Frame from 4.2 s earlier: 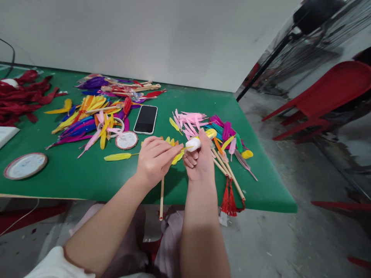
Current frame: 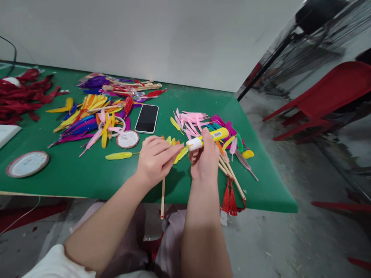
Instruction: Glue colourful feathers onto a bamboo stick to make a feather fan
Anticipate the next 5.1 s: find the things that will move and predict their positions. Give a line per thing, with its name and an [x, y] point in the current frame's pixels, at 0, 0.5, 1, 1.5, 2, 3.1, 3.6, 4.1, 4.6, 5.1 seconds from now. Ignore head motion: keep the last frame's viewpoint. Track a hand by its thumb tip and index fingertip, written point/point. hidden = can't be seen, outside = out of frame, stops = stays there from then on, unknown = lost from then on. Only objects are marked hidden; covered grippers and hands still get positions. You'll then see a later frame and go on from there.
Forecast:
yellow and white glue stick: [207, 139] [207, 139] [209, 139] [210, 138] [207, 139] [199, 141] [195, 141] [195, 141] [197, 141] [202, 138]
yellow feather: [177, 149] [177, 148] [176, 148] [175, 148] [176, 149] [178, 152] [176, 149] [175, 149] [179, 154] [161, 141]
left hand: [177, 151]/[183, 147] [176, 151]/[182, 147] [176, 151]/[182, 147] [176, 151]/[181, 148] [176, 152]/[182, 148] [178, 151]/[181, 150] [177, 151]/[179, 149] [176, 150]/[178, 148] [179, 154]/[183, 151] [164, 142]/[166, 140]
right hand: [206, 127]/[201, 142] [206, 127]/[202, 142] [207, 127]/[203, 141] [206, 127]/[203, 141] [207, 126]/[202, 142] [204, 127]/[195, 148] [199, 127]/[192, 148] [201, 127]/[193, 148] [202, 128]/[195, 148] [193, 136]/[194, 135]

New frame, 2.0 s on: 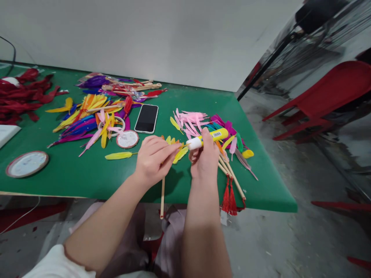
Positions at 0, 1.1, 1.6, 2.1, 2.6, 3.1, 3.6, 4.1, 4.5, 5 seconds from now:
yellow and white glue stick: [207, 139] [198, 140] [194, 141] [194, 141] [196, 141] [201, 137] [206, 138] stops
yellow feather: [175, 148] [177, 152] [175, 148] [174, 149] [178, 154] [161, 141] [171, 149] [170, 151] stops
left hand: [176, 152]/[182, 148] [178, 151]/[181, 150] [176, 151]/[179, 149] [175, 150]/[178, 148] [179, 153]/[183, 151] [163, 142]/[165, 140] [175, 148]/[176, 147] [176, 150]/[178, 151] stops
right hand: [207, 126]/[202, 141] [203, 127]/[195, 148] [199, 127]/[192, 148] [200, 127]/[193, 147] [202, 128]/[195, 148] [193, 135]/[193, 135] [201, 132]/[200, 144] stops

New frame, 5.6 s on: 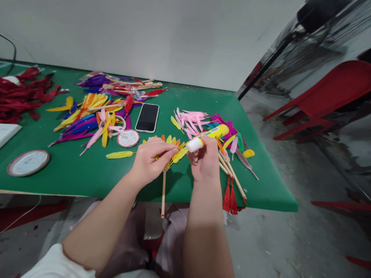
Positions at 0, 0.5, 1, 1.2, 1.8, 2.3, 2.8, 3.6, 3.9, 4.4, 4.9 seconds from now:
yellow and white glue stick: [208, 137] [207, 138] [207, 138] [207, 138] [205, 137] [202, 137] [197, 137] [196, 137] [197, 137] [203, 136] [203, 137]
yellow feather: [170, 151] [171, 152] [171, 152] [171, 152] [170, 148] [175, 150] [174, 147] [173, 147] [175, 149] [165, 141] [170, 147]
left hand: [176, 151]/[178, 153] [176, 151]/[178, 153] [176, 151]/[179, 153] [176, 152]/[179, 154] [175, 148]/[177, 147] [179, 152]/[182, 149] [174, 149]/[180, 143] [175, 149]/[179, 144] [176, 151]/[182, 148] [166, 142]/[169, 139] [173, 146]/[175, 144]
right hand: [202, 133]/[201, 142] [202, 133]/[201, 141] [202, 133]/[201, 142] [202, 133]/[201, 142] [204, 127]/[200, 143] [203, 127]/[197, 145] [202, 125]/[193, 146] [202, 125]/[192, 146] [202, 126]/[195, 147] [195, 134]/[197, 129] [203, 127]/[197, 142]

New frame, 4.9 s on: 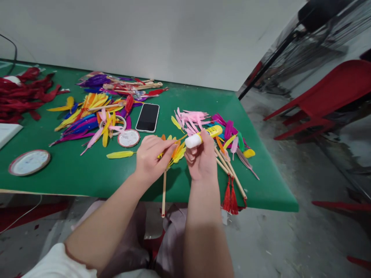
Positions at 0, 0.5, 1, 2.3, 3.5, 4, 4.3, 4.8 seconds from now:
yellow and white glue stick: [203, 137] [205, 136] [203, 136] [196, 138] [192, 132] stops
yellow feather: [171, 147] [175, 150] [175, 149] [177, 152] [165, 139] stops
left hand: [174, 146]/[176, 144] [177, 152]/[182, 149] [177, 151]/[182, 148] [179, 153]/[183, 150] [169, 139]/[171, 138] stops
right hand: [203, 127]/[198, 142] [203, 128]/[199, 141] [202, 126]/[196, 143] [201, 126]/[194, 145] [203, 126]/[190, 132] [199, 126]/[183, 132] [194, 131]/[187, 130] [193, 131]/[187, 130]

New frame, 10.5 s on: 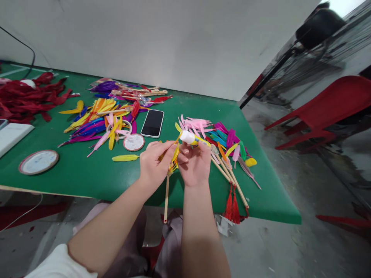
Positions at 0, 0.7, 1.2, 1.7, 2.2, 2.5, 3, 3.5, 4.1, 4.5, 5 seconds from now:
left hand: [174, 147]/[178, 144] [173, 147]/[177, 142] [174, 149]/[177, 145] [173, 147]/[176, 144] [174, 149]/[177, 146] [168, 145]/[172, 139] [171, 147]/[176, 140] stops

